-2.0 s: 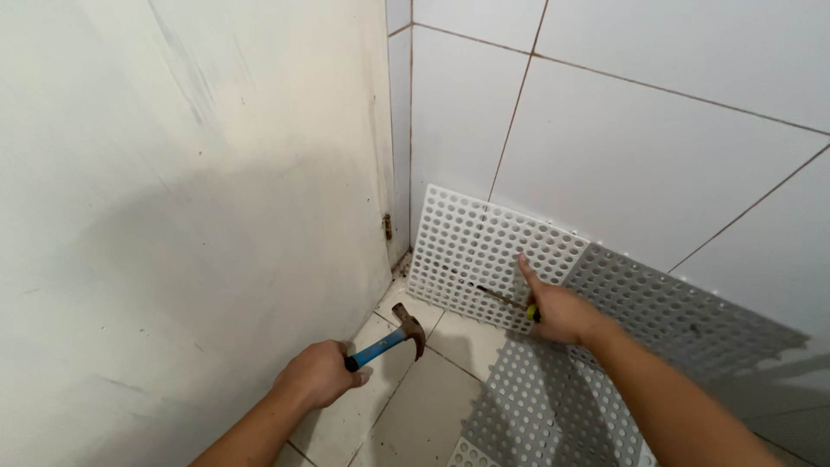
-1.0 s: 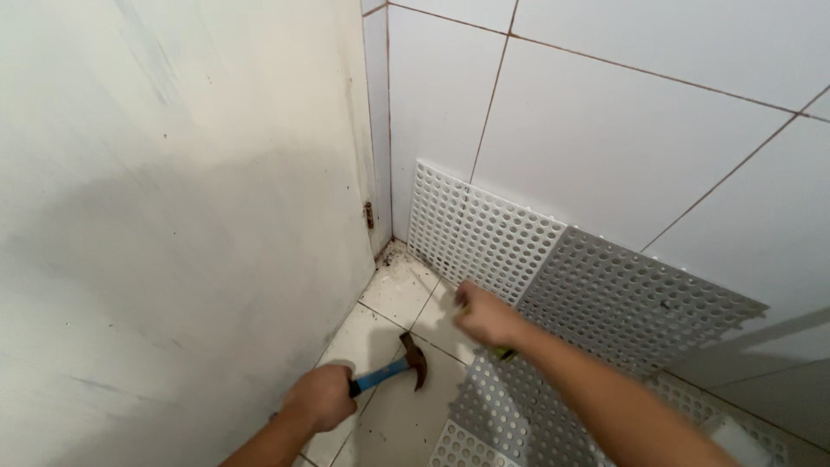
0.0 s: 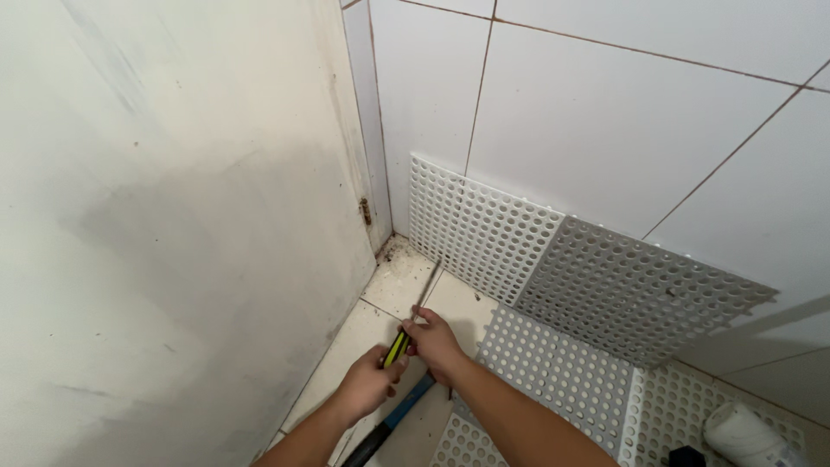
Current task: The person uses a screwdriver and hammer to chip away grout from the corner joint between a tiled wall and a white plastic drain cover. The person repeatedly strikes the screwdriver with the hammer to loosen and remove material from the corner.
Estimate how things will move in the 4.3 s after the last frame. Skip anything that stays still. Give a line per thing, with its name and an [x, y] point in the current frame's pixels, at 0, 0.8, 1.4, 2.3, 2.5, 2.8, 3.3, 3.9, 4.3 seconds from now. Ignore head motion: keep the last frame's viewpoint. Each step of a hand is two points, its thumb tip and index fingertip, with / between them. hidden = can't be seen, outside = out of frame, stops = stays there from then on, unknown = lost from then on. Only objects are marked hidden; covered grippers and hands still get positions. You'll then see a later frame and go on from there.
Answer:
yellow and black screwdriver: [409, 327] [367, 316] [371, 298] [372, 284] [372, 282] [375, 282] [369, 285] stops
left hand: [400, 356]/[398, 363] [377, 339]/[373, 346] [382, 311]/[374, 307] [378, 285]/[375, 296] [379, 282]/[381, 293] [381, 281]/[383, 292] [377, 282]/[374, 296] stops
right hand: [406, 321]/[410, 310] [379, 335]/[375, 315] [387, 264]/[388, 250] [422, 352]/[442, 309] stops

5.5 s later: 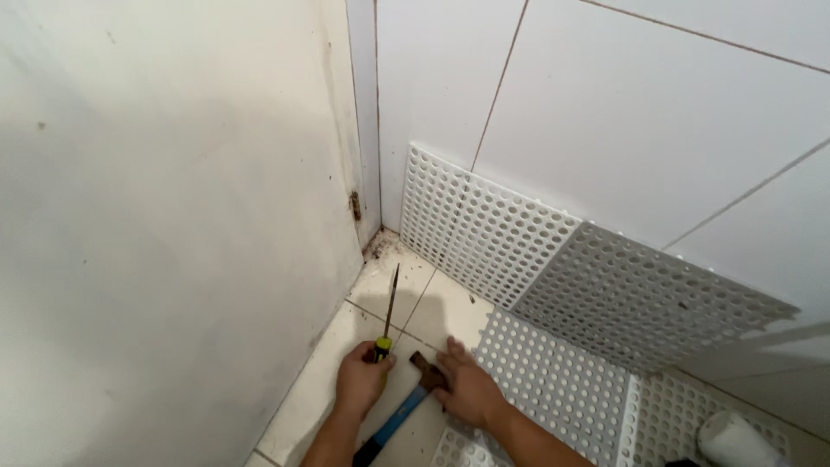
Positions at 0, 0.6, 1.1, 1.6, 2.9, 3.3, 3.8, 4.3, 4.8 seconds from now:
blue-handled claw hammer: [388, 431] [388, 431] [388, 431] [388, 431] [354, 404] [336, 382] [334, 239] [327, 194] [336, 230]
yellow and black screwdriver: [385, 336] [414, 351] [444, 358] [454, 354] [441, 353] stops
left hand: [394, 357]/[384, 349] [411, 374]/[401, 356] [432, 358]/[431, 348] [424, 382]/[408, 342] [350, 417]/[345, 404] [340, 397]/[326, 395] [336, 254]/[324, 258] [334, 235]/[311, 195] [334, 249]/[319, 223]
right hand: [439, 393]/[440, 352] [475, 367]/[475, 343] [460, 398]/[463, 369] [471, 398]/[464, 365] [446, 372]/[446, 344] [445, 379]/[443, 341] [443, 386]/[444, 345] stops

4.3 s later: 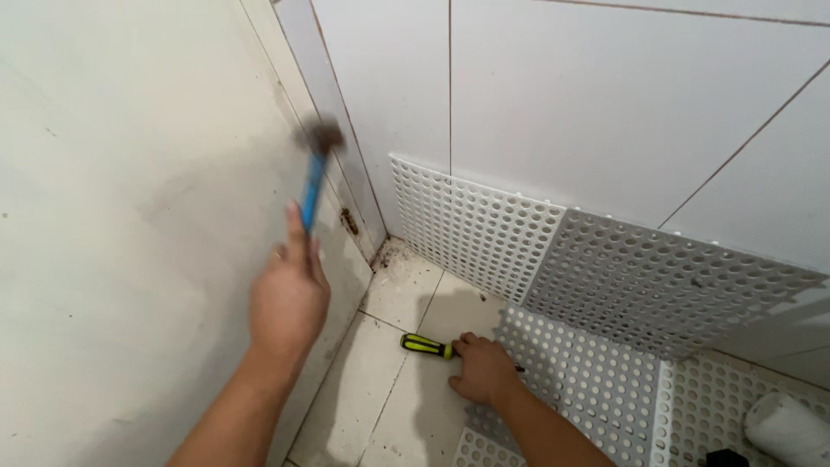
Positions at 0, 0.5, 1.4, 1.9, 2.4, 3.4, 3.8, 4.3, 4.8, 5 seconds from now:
blue-handled claw hammer: [307, 214] [324, 246] [326, 283] [351, 316] [349, 294] [354, 382] [339, 388] [339, 388] [356, 373] [360, 382]
yellow and black screwdriver: [453, 352] [453, 352] [453, 352] [453, 352] [453, 352] [458, 350] [401, 298] [374, 278] [385, 272] [386, 270]
left hand: [318, 252]/[295, 217] [323, 265]/[310, 240] [331, 302]/[319, 283] [359, 331]/[345, 318] [353, 308]/[349, 312] [365, 390]/[352, 380] [400, 317]/[396, 313] [386, 298]/[374, 283] [366, 397]/[346, 373] [364, 395]/[353, 387]
right hand: [456, 382]/[456, 348] [455, 386]/[456, 345] [450, 385]/[451, 338] [453, 378]/[448, 336] [454, 379]/[447, 338] [458, 347]/[451, 346] [403, 299]/[391, 295] [384, 279]/[374, 289] [384, 279]/[387, 289] [381, 279]/[388, 286]

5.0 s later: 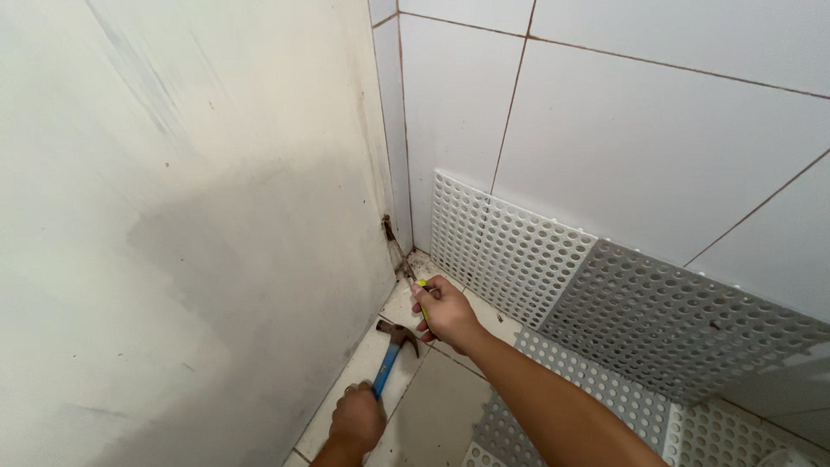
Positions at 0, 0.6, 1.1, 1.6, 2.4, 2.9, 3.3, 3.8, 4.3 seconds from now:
blue-handled claw hammer: [377, 387] [362, 399] [355, 378] [356, 375] [355, 368] [356, 368] [358, 368] [360, 367] [353, 388]
left hand: [378, 401]/[367, 392] [361, 410]/[355, 414] [359, 388]/[347, 394] [359, 385]/[348, 389] [360, 378]/[350, 380] [360, 380]/[351, 383] [362, 381]/[352, 382] [365, 378]/[352, 382] [360, 391]/[343, 406]

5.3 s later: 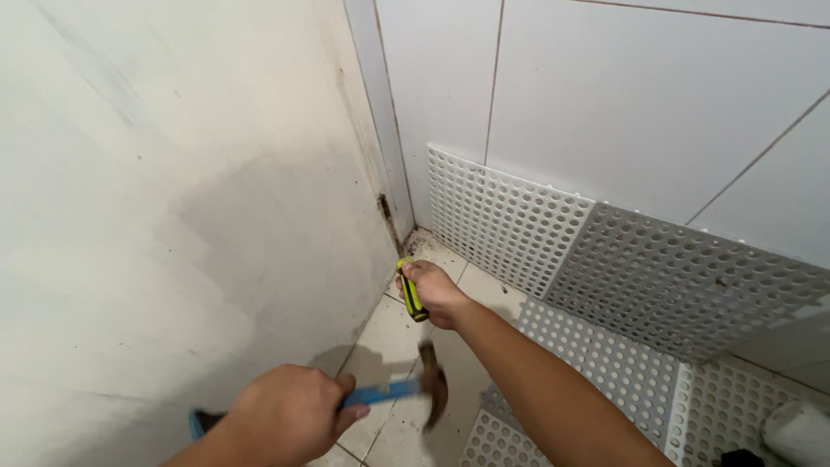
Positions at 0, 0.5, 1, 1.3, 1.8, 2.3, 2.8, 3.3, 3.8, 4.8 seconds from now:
blue-handled claw hammer: [350, 398] [351, 392] [351, 391] [343, 375] [344, 367] [345, 369] [343, 369] [342, 369] [328, 384] [308, 370]
yellow and black screwdriver: [402, 259] [405, 262] [426, 222] [417, 245] [410, 259] [404, 260] [403, 259] [403, 260] [399, 259] [392, 255]
left hand: [364, 410]/[338, 401] [365, 407]/[338, 406] [368, 402]/[339, 400] [357, 388]/[328, 391] [359, 378]/[332, 378] [359, 379]/[332, 379] [356, 380]/[330, 381] [357, 381]/[328, 383] [343, 394]/[315, 393] [329, 387]/[295, 391]
right hand: [405, 264]/[399, 274] [406, 264]/[400, 275] [430, 225]/[417, 237] [424, 247]/[415, 257] [416, 259]/[407, 274] [410, 262]/[403, 274] [410, 260]/[402, 274] [409, 261]/[402, 274] [402, 259]/[394, 271] [393, 255]/[387, 268]

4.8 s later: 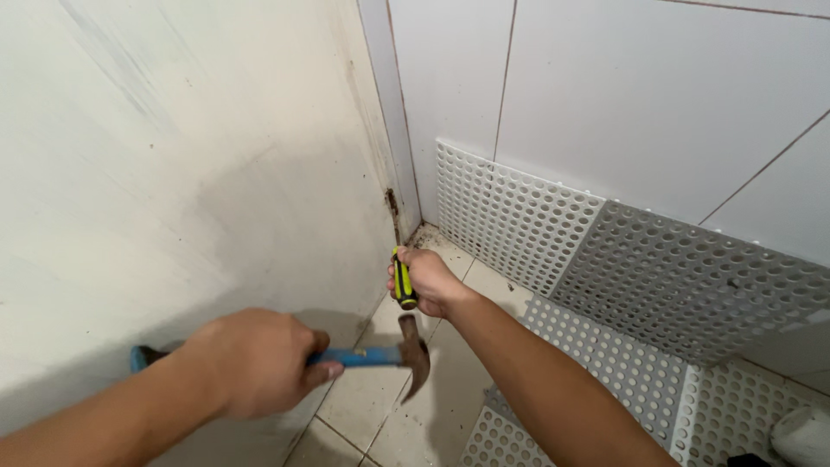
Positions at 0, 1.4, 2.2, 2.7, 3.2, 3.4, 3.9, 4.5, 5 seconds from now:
blue-handled claw hammer: [315, 357] [305, 347] [307, 357] [321, 389] [339, 423] [339, 420] [410, 391] [420, 379] [420, 379]
yellow and black screwdriver: [399, 248] [400, 239] [397, 243] [403, 249] [393, 243] [390, 234] [390, 254] [390, 257] [383, 260]
left hand: [335, 374]/[301, 377] [332, 371]/[291, 369] [328, 377]/[288, 382] [336, 396]/[304, 406] [356, 426]/[330, 432] [353, 425]/[328, 433] [413, 405]/[403, 393] [390, 263]/[399, 268] [388, 264]/[375, 264]
right hand: [401, 247]/[394, 260] [405, 236]/[395, 250] [402, 239]/[392, 253] [407, 250]/[399, 261] [401, 243]/[390, 255] [393, 233]/[384, 243] [394, 256]/[384, 265] [403, 257]/[396, 259] [429, 318]/[439, 267]

